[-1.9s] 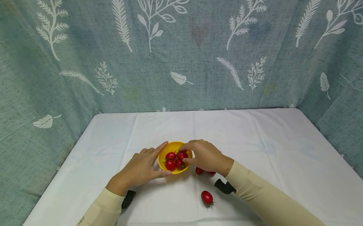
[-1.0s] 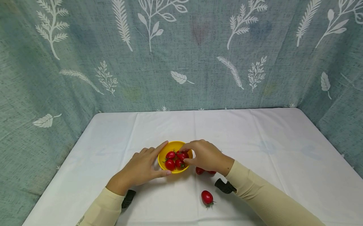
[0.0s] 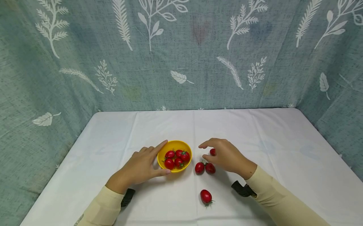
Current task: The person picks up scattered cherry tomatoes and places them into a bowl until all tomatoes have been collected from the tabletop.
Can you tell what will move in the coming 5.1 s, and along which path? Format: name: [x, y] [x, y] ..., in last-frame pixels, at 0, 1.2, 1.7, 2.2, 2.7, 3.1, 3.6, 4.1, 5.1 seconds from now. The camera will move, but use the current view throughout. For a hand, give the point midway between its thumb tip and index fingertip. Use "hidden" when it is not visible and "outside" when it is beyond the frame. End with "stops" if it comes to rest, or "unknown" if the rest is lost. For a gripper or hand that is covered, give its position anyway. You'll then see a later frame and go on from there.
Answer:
red cherry tomato: [213, 152] [213, 152] [215, 153] [214, 153] [211, 150] [206, 148] [198, 147] [190, 149] [177, 154]
right hand: [194, 153] [207, 153] [208, 154] [207, 154] [203, 152] [198, 150] [191, 149] [182, 151] [169, 156]

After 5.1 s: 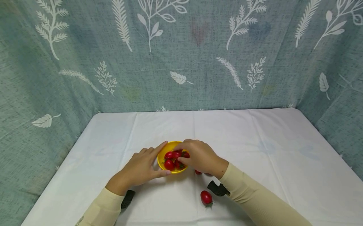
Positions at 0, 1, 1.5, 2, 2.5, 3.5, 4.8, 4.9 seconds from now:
red cherry tomato: [211, 169] [211, 169] [211, 169] [211, 169] [211, 169] [210, 168] [204, 156] [202, 154]
right hand: [169, 157] [168, 158] [174, 156] [188, 155] [196, 158] [201, 167] [195, 157] [193, 156]

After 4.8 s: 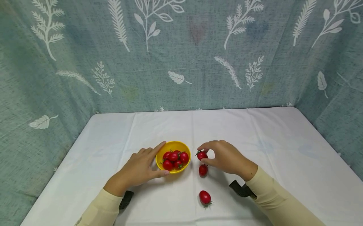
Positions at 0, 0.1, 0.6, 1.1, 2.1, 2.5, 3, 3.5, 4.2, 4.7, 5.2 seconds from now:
red cherry tomato: [202, 156] [200, 154] [188, 153] [181, 149] stops
right hand: [193, 157] [191, 156] [179, 154] [172, 150] [172, 153] [177, 153] [189, 157] [195, 165] [195, 171] stops

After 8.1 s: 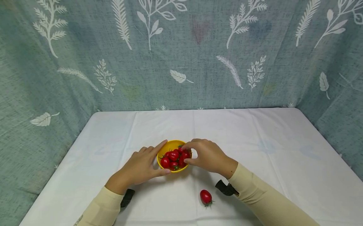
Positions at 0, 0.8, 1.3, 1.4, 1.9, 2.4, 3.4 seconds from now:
red cherry tomato: [206, 196] [206, 196] [206, 196] [206, 196] [206, 196] [206, 196] [194, 179]
right hand: [176, 157] [190, 163] [194, 178] [195, 181] [198, 192] [197, 196] [186, 180]

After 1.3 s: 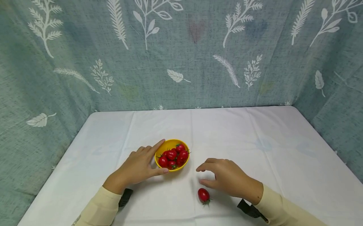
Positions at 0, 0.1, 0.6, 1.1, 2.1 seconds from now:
red cherry tomato: [204, 195] [204, 195] [204, 195] [203, 194] [191, 178]
right hand: [192, 177] [193, 180] [195, 191] [195, 195] [183, 179]

